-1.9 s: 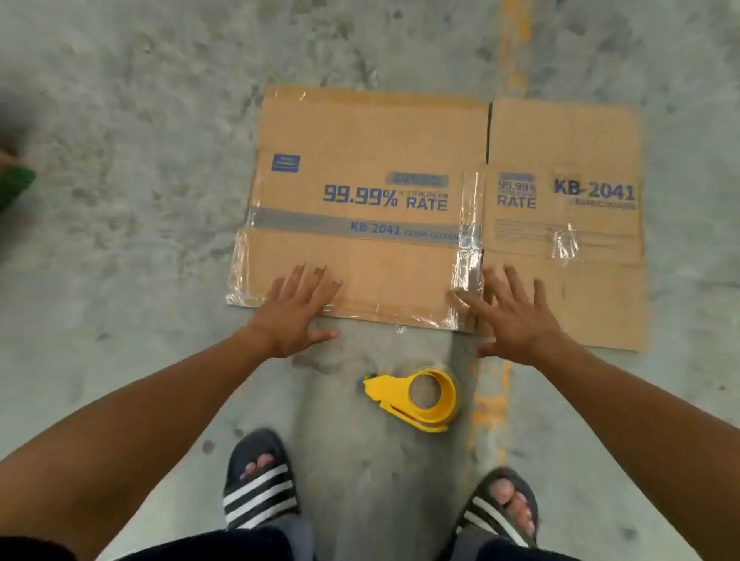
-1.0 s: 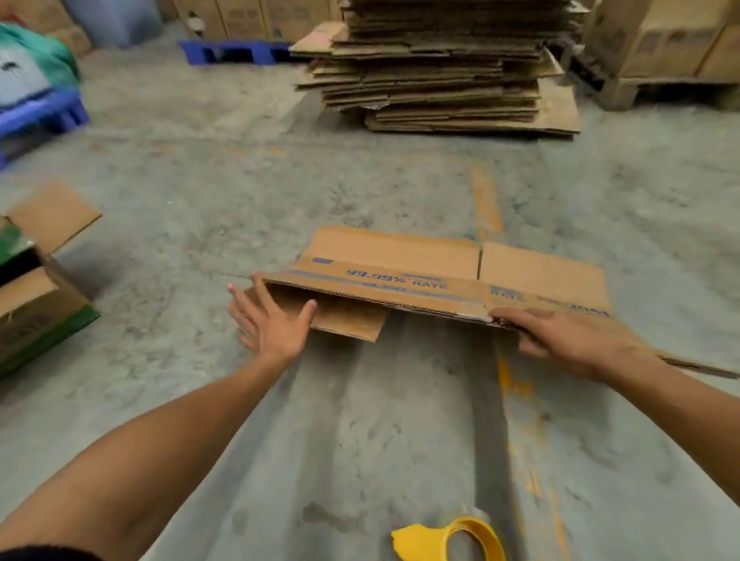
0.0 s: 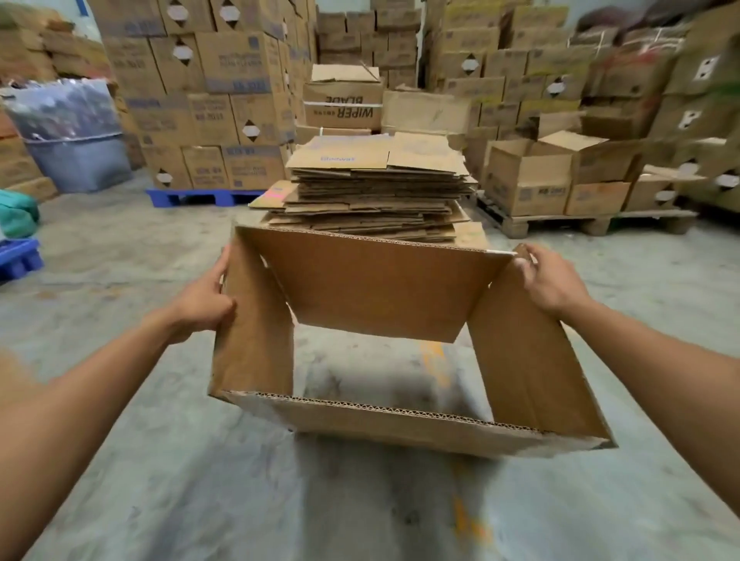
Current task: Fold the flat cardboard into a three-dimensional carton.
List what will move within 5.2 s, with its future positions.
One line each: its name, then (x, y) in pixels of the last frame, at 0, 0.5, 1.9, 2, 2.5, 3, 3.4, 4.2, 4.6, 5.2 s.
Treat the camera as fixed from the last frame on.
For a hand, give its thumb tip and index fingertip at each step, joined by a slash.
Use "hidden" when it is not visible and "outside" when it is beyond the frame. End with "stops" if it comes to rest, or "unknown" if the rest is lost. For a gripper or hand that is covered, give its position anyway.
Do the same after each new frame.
brown cardboard carton: (399, 341) (402, 407) (397, 414) (393, 406) (399, 406) (384, 408) (390, 420) (434, 482) (437, 472) (441, 483)
left hand: (237, 306)/(232, 242) (230, 314)/(230, 277) (269, 318)/(253, 289) (272, 312)/(257, 289) (348, 403)/(347, 349) (358, 459)/(334, 417) (330, 453)/(327, 411) (385, 528)/(372, 488) (401, 528)/(378, 497) (358, 429)/(358, 389)
right hand: (517, 258)/(519, 247) (510, 299)/(507, 274) (480, 295)/(485, 246) (472, 286)/(490, 242) (505, 316)/(491, 280) (421, 345)/(420, 324) (450, 423)/(470, 397) (526, 500)/(541, 476) (448, 383)/(453, 350) (448, 392)/(459, 417)

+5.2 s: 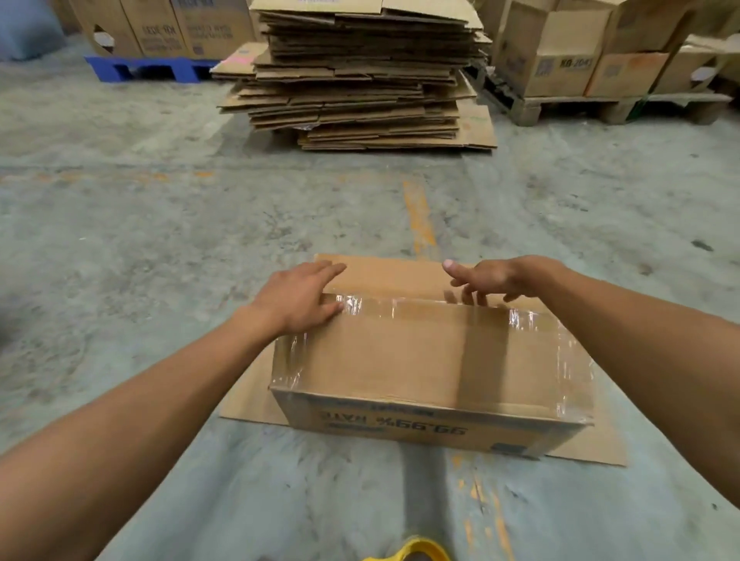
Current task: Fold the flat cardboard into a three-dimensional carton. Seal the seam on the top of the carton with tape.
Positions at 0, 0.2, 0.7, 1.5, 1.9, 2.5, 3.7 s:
brown cardboard carton: (430, 353) (427, 348) (396, 378) (394, 400) (393, 401) (395, 394) (383, 440)
yellow tape dispenser: (414, 552) (414, 552) (414, 552) outside outside outside (417, 388)
left hand: (343, 301)/(343, 262) (346, 317)/(343, 292) (309, 371)/(302, 337) (317, 393)/(313, 349) (318, 392)/(315, 349) (313, 387)/(320, 348) (372, 340)/(371, 346)
right hand: (443, 264)/(453, 293) (449, 314)/(454, 309) (437, 374)/(437, 335) outside outside (309, 506)/(277, 486) (435, 296)/(393, 282)

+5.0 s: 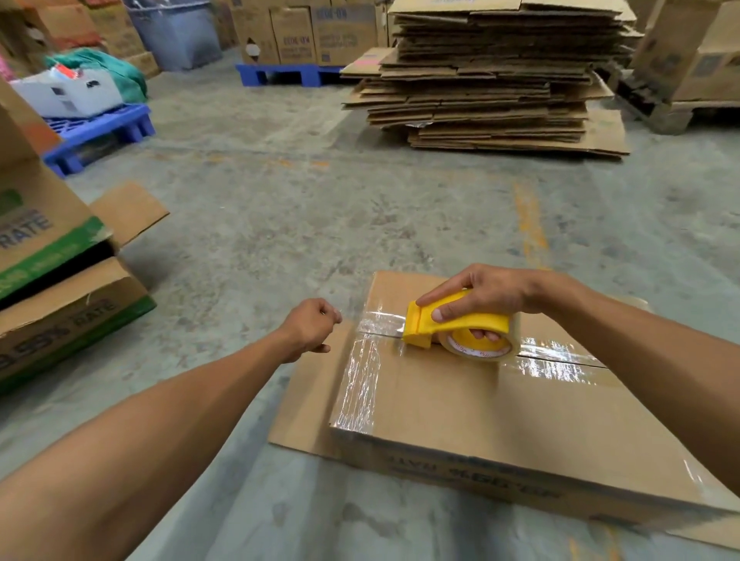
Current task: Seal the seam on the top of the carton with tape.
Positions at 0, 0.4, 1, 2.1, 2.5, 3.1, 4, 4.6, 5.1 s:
brown cardboard carton: (526, 393) (526, 393) (526, 393) (521, 394) (528, 395) (529, 391) (449, 378) (444, 376) (440, 370)
yellow tape dispenser: (462, 326) (461, 327) (457, 328) (460, 332) (489, 334) (555, 344) (466, 337) (678, 371) (674, 370)
left hand: (330, 312)/(338, 321) (336, 318)/(338, 333) (349, 330)/(355, 342) (408, 364)/(394, 310) (410, 366)/(396, 316) (472, 375)/(462, 324) (403, 350)/(403, 312) (412, 352)/(406, 310) (612, 401)/(572, 332)
right hand: (435, 318)/(417, 304) (432, 320)/(414, 307) (431, 318)/(409, 303) (428, 326)/(412, 313) (459, 336)/(438, 319) (524, 348)/(497, 329) (436, 337)/(416, 321) (644, 371)/(602, 349) (644, 371)/(601, 348)

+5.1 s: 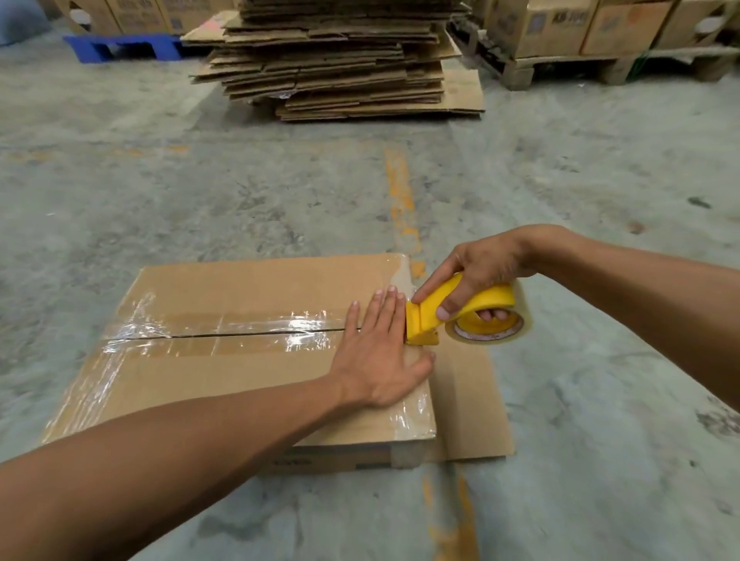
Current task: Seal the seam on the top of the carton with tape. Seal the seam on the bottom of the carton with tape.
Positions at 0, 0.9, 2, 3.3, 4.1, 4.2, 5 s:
brown cardboard carton: (260, 359) (253, 357) (262, 353) (297, 366) stops
yellow tape dispenser: (468, 310) (493, 320) (605, 362) (376, 275) (463, 360) (474, 366) (406, 326)
left hand: (431, 349)/(398, 290) (425, 346)/(423, 302) (441, 353)/(425, 322) (312, 260)/(327, 288) (297, 296)/(298, 301) (330, 274)/(330, 277) (399, 235)/(399, 240)
right hand: (443, 316)/(414, 301) (464, 312)/(442, 308) (540, 374)/(548, 358) (362, 208)/(336, 210) (442, 323)/(413, 304) (446, 327)/(427, 303) (386, 280)/(406, 256)

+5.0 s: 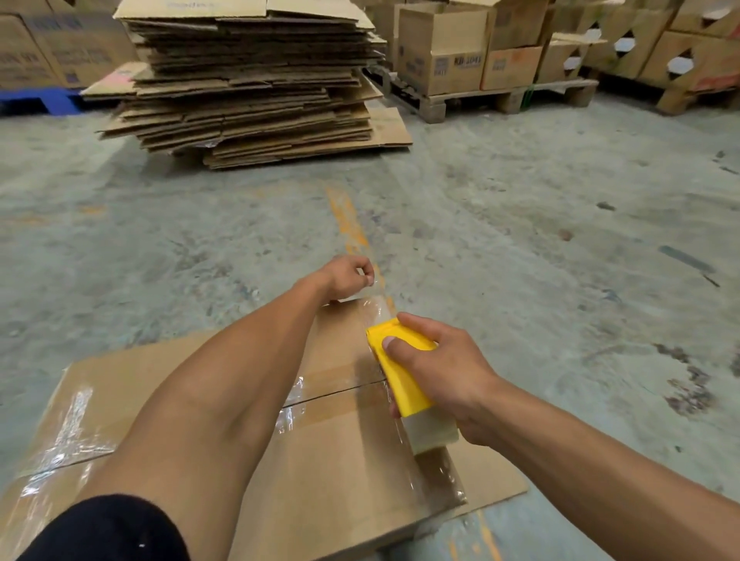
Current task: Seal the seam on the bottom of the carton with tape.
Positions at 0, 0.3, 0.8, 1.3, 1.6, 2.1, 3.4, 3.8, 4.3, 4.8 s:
brown cardboard carton: (266, 440) (266, 440) (266, 440) (266, 440) (266, 440) (267, 425) (246, 416) (245, 421) (245, 412) (245, 411)
yellow tape dispenser: (410, 382) (403, 379) (402, 379) (404, 382) (405, 384) (407, 384) (441, 413) (467, 410) (485, 435) (496, 538)
left hand: (370, 278)/(371, 283) (366, 278)/(369, 286) (367, 286)/(373, 291) (373, 296)/(366, 276) (364, 245)/(386, 286) (370, 284)/(392, 291) (391, 339)/(419, 327) (375, 342)/(412, 313) (378, 339)/(405, 304) (398, 337)/(410, 311)
right hand: (381, 337)/(392, 305) (373, 332)/(383, 300) (374, 333)/(387, 304) (376, 336)/(388, 305) (376, 335)/(390, 306) (378, 337)/(386, 310) (406, 365)/(400, 345) (436, 352)/(428, 349) (452, 367)/(452, 338) (464, 474)/(462, 425)

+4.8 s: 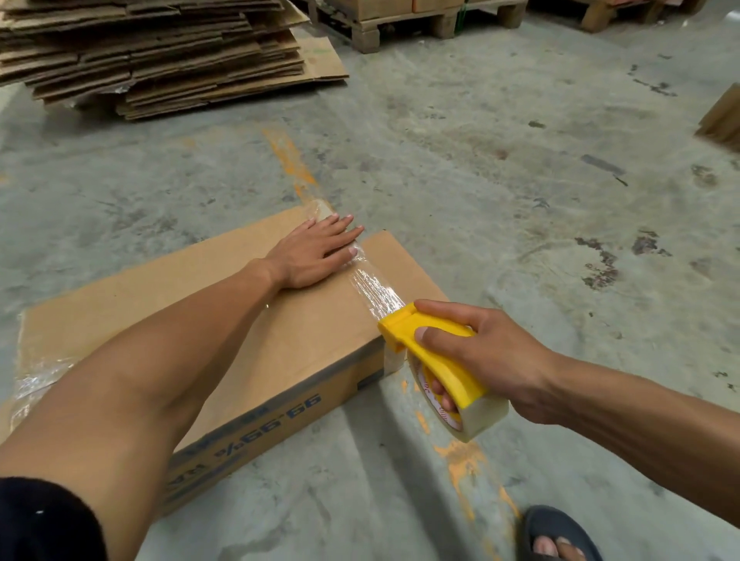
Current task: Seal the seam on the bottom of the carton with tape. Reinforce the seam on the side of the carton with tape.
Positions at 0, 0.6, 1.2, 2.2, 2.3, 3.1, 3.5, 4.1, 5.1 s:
brown cardboard carton: (220, 353) (224, 360) (224, 366) (224, 353) (224, 350) (231, 349) (237, 342) (344, 281) (375, 290)
yellow tape dispenser: (443, 370) (446, 392) (458, 410) (513, 470) (495, 442) (351, 509) (286, 540) (383, 409) (424, 236)
left hand: (352, 248)/(361, 226) (338, 246)/(350, 223) (411, 312)/(434, 300) (413, 335)/(426, 300) (413, 340)/(430, 299) (250, 424)/(261, 360) (110, 499)/(105, 420) (315, 390)/(319, 334) (337, 243)/(369, 269)
right hand: (414, 327)/(411, 297) (422, 361)/(418, 323) (438, 377)/(431, 338) (460, 436)/(470, 444) (449, 408)/(458, 418) (292, 515)/(274, 502) (235, 560)/(214, 546) (334, 415)/(303, 421) (407, 174)/(355, 188)

